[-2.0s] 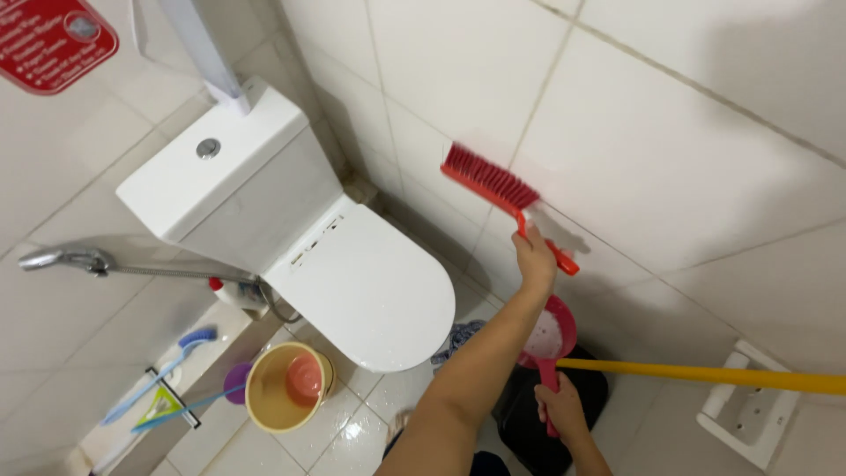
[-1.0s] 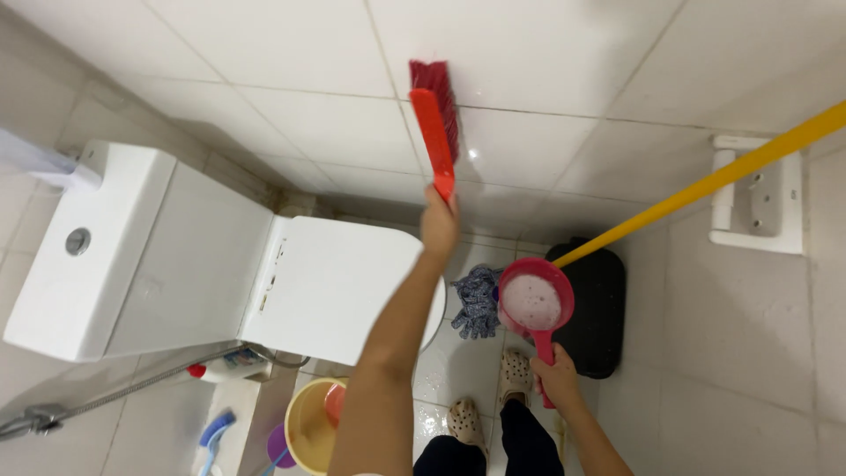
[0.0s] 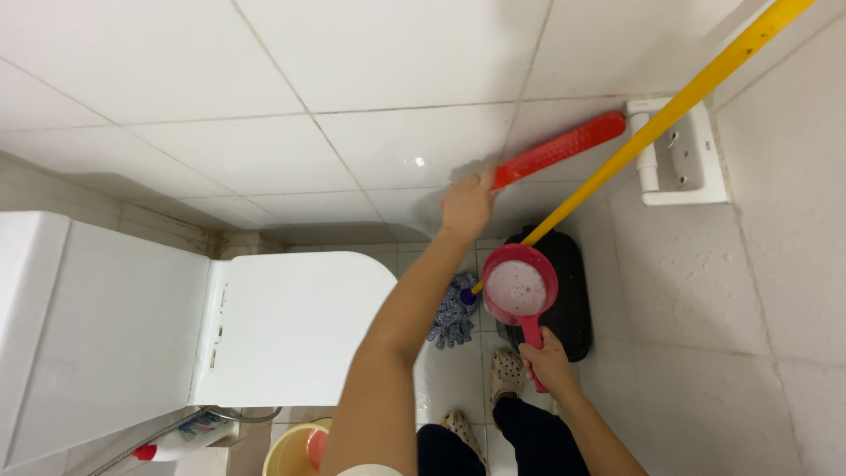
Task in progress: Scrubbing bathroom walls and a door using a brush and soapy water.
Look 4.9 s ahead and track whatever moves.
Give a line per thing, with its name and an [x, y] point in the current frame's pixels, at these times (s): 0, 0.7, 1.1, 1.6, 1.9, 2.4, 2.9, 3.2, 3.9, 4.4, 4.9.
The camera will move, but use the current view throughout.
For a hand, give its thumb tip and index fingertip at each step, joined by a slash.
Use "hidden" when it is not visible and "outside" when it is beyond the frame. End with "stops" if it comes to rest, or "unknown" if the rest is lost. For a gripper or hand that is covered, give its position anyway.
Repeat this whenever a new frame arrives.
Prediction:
red scrub brush: [539, 157] [323, 264] outside outside outside outside outside outside outside outside outside
pink water dipper: [521, 291] [472, 314] [369, 376] outside outside outside outside outside outside outside outside
left hand: [492, 193]/[489, 169] [332, 303]/[318, 305] outside outside outside outside outside outside outside outside outside
right hand: [521, 344]/[525, 338] [496, 367]/[497, 357] [423, 412]/[421, 398] outside outside outside outside outside outside outside outside

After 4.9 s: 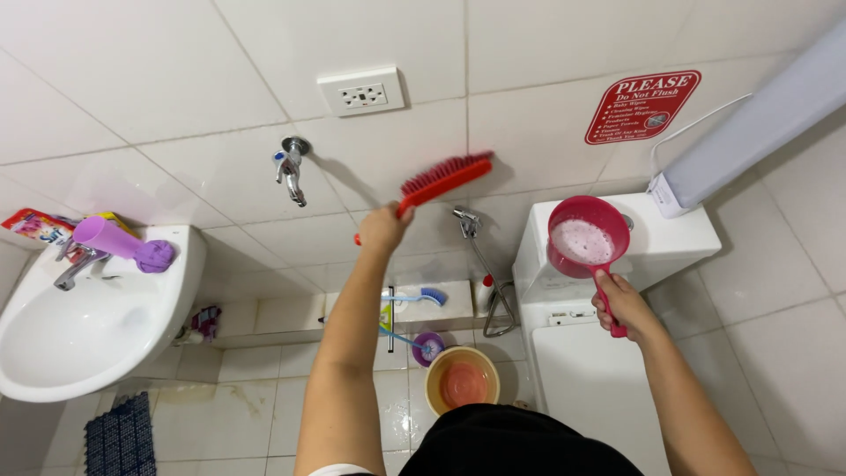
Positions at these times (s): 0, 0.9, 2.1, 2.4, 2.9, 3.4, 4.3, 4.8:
red scrub brush: [434, 186] [354, 192] [514, 199] [532, 132] [559, 292] [582, 262] [490, 65] [577, 5]
pink water dipper: [588, 242] [578, 232] [608, 285] [611, 282] [599, 282] [592, 268] [599, 272] [596, 276]
left hand: [414, 209]/[401, 214] [352, 223]/[353, 236] [492, 211]/[475, 203] [516, 191]/[497, 194] [538, 307]/[523, 294] [566, 252]/[562, 249] [494, 139]/[480, 152] [554, 84]/[530, 86]
right hand: [598, 271]/[603, 289] [580, 255]/[577, 274] [621, 340]/[628, 339] [627, 335]/[631, 334] [619, 335]/[618, 326] [615, 321]/[614, 309] [614, 321]/[621, 321] [613, 321]/[620, 321]

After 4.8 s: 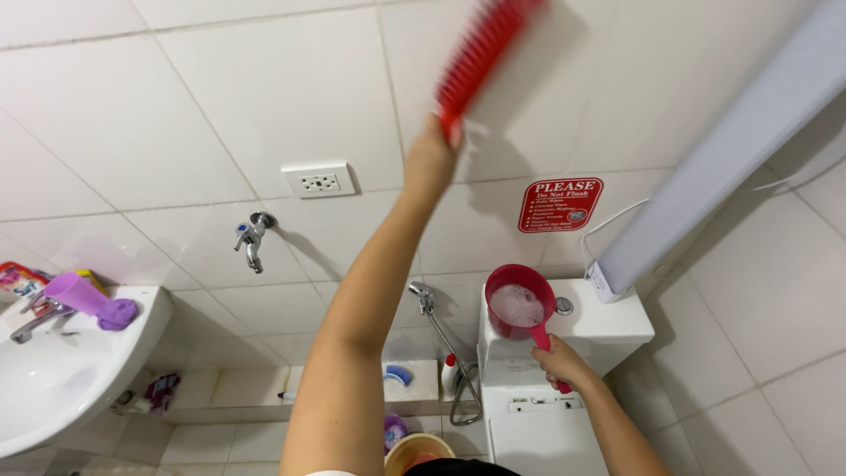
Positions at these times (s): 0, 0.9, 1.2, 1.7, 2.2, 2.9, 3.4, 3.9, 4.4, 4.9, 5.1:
red scrub brush: [472, 69] [654, 49] [526, 91] [415, 243] [332, 272] [318, 381] [331, 378] [348, 304] [378, 234] [335, 251] [276, 222]
pink water dipper: [520, 305] [531, 308] [520, 302] [512, 293] [447, 358] [382, 404] [365, 375] [400, 373] [409, 359] [415, 323] [399, 317]
left hand: [457, 128]/[442, 129] [646, 68]/[627, 57] [494, 129]/[477, 110] [398, 250]/[388, 233] [324, 297]/[321, 300] [294, 407]/[292, 390] [308, 394]/[311, 392] [323, 323]/[323, 307] [359, 257]/[351, 250] [317, 260]/[310, 256] [261, 233]/[248, 240]
right hand: [531, 349]/[540, 350] [539, 350]/[545, 349] [527, 347]/[535, 348] [517, 342]/[523, 338] [446, 416]/[453, 415] [388, 453]/[397, 452] [374, 430]/[380, 425] [389, 425]/[397, 423] [401, 408]/[409, 409] [409, 370]/[413, 370] [396, 366]/[400, 363]

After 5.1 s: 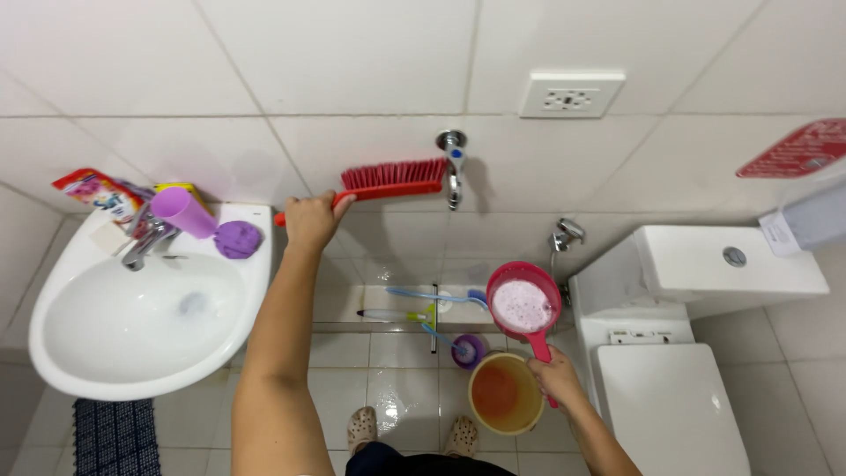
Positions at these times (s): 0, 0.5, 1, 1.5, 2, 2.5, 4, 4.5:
red scrub brush: [373, 189] [388, 236] [439, 266] outside outside [364, 62] [249, 55] outside
pink water dipper: [524, 304] [474, 282] [470, 271] [446, 252] [443, 261] [452, 263] [453, 264] [404, 239]
left hand: [358, 205]/[336, 212] [378, 239]/[361, 245] [415, 265]/[413, 258] [351, 70]/[322, 59] outside [323, 91]/[297, 74] [226, 102]/[230, 121] [314, 17]/[320, 31]
right hand: [528, 361]/[530, 356] [480, 336]/[485, 333] [482, 327]/[485, 321] [458, 307]/[469, 306] [451, 310]/[460, 308] [461, 314]/[470, 314] [464, 321]/[475, 322] [426, 291]/[440, 290]

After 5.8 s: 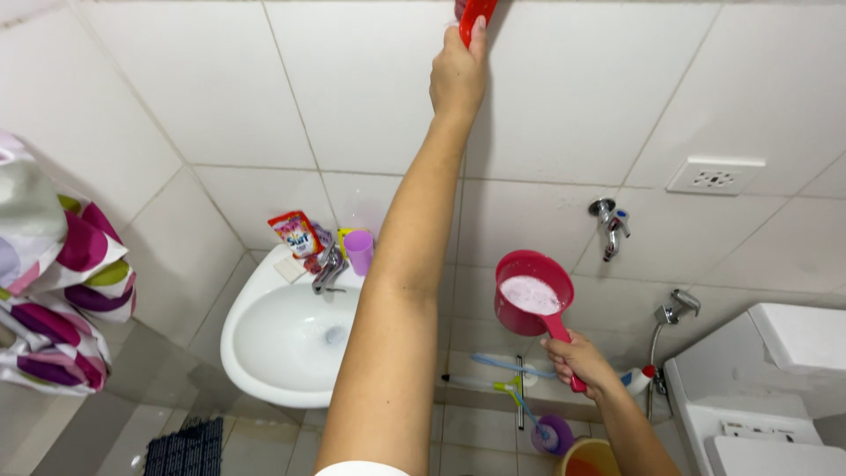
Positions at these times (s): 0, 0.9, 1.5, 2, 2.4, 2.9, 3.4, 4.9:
red scrub brush: [476, 16] [434, 240] [386, 195] [293, 318] [218, 372] [200, 398] [293, 349] [168, 158]
pink water dipper: [534, 296] [542, 323] [507, 318] [404, 328] [333, 311] [289, 330] [306, 339] [318, 306]
left hand: [478, 25]/[472, 45] [435, 244]/[460, 241] [383, 214]/[403, 229] [311, 364]/[300, 355] [240, 407]/[229, 418] [207, 430]/[177, 430] [275, 364]/[274, 360] [229, 189]/[195, 174]
right hand: [543, 341]/[555, 343] [553, 369]/[566, 372] [524, 366]/[536, 371] [442, 371]/[450, 366] [370, 336]/[373, 332] [331, 336]/[334, 331] [344, 349]/[346, 345] [357, 318]/[355, 306]

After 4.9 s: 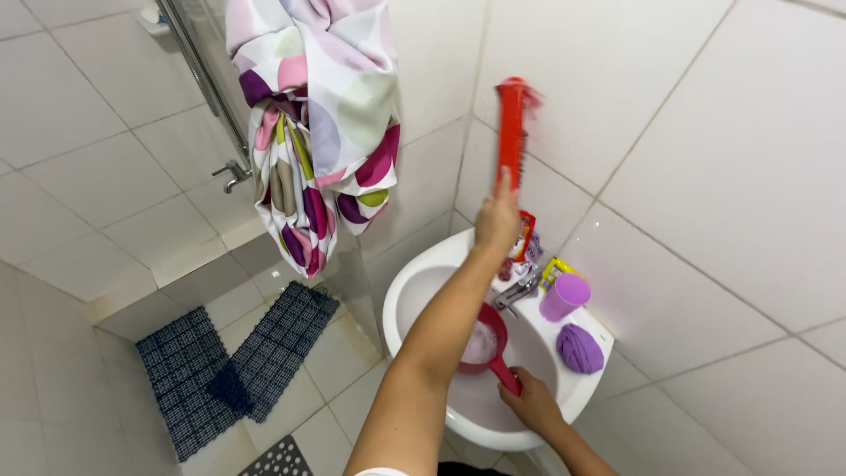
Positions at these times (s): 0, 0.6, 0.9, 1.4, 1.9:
red scrub brush: [510, 152] [575, 168] [549, 146] [458, 107] [443, 208]
pink water dipper: [484, 344] [483, 356] [482, 360] [462, 368] [464, 358]
left hand: [523, 206]/[514, 176] [551, 221]/[546, 190] [548, 199]/[538, 168] [470, 160]/[456, 132] [437, 234]/[430, 208]
right hand: [501, 390]/[509, 377] [501, 398]/[508, 386] [497, 399]/[505, 388] [486, 413]/[493, 399] [488, 403]/[492, 392]

